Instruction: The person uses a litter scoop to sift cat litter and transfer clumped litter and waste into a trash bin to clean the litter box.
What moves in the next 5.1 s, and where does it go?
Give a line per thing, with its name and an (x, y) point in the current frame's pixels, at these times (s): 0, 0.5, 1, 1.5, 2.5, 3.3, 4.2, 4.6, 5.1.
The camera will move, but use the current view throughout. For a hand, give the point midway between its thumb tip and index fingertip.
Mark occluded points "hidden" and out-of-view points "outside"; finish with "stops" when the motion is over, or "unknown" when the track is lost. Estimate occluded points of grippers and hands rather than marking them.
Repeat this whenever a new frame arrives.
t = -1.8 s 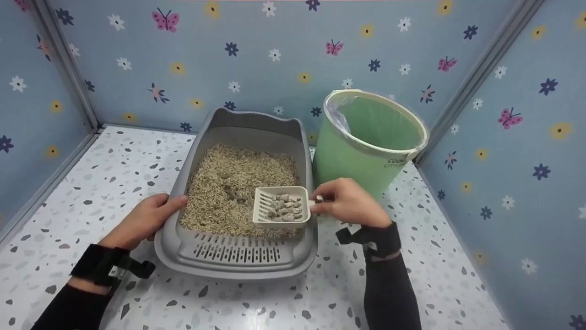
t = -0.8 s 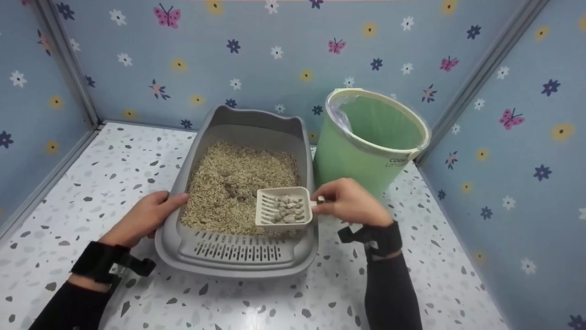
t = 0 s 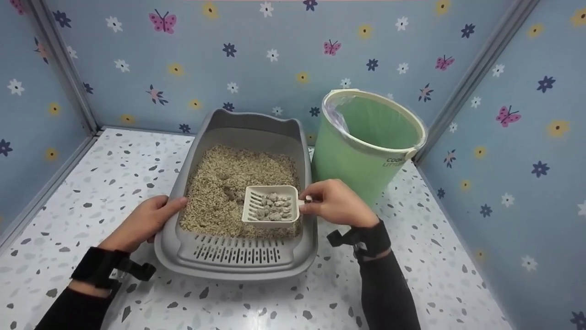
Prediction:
white slotted litter scoop: (272, 204) (273, 199) (275, 189) (298, 157) (357, 109) (371, 113) (378, 118) (379, 109) (383, 107)
right hand: (293, 203) (295, 199) (296, 188) (320, 161) (373, 122) (386, 127) (403, 125) (401, 110) (407, 119)

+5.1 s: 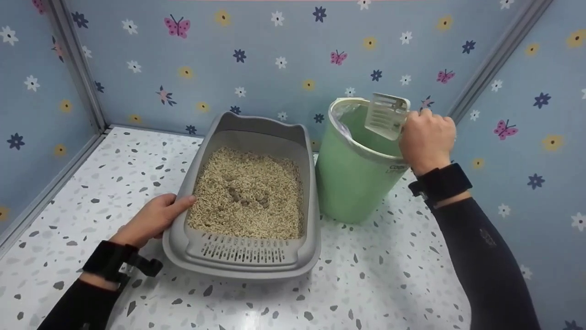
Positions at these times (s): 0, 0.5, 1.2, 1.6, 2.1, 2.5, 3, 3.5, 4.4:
white slotted litter scoop: (387, 116) (348, 113) (287, 175) (287, 198) (285, 202) (277, 203) (266, 201) (247, 200) (233, 196)
right hand: (411, 128) (368, 122) (311, 171) (296, 173) (285, 172) (282, 172) (274, 176) (264, 189) (246, 191)

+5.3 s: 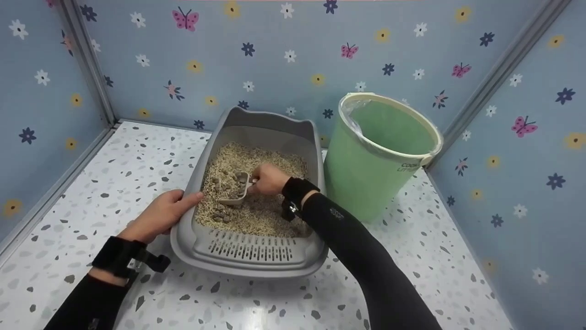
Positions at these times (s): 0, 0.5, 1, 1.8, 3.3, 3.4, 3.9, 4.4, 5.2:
white slotted litter scoop: (232, 188) (228, 184) (227, 181) (226, 177) (245, 158) (247, 157) (265, 164) (282, 174) (286, 178)
right hand: (248, 184) (248, 182) (243, 179) (243, 178) (261, 167) (263, 166) (284, 175) (300, 183) (306, 184)

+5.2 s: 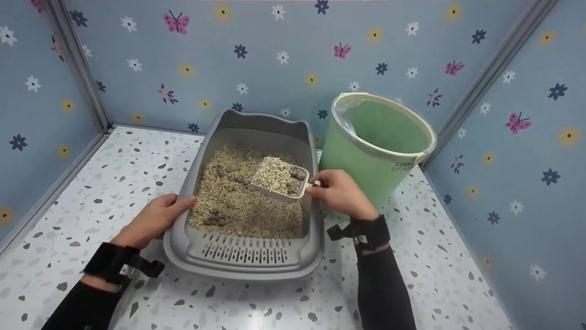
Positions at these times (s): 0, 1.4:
white slotted litter scoop: (280, 180) (272, 192)

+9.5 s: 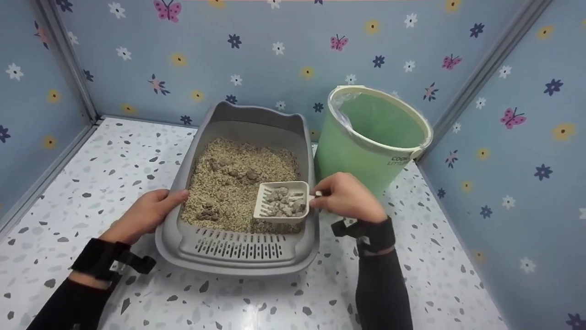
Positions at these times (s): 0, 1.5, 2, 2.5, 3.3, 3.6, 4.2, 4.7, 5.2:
white slotted litter scoop: (283, 201) hidden hidden hidden (278, 189) (287, 184) (345, 115) (375, 103) (377, 109)

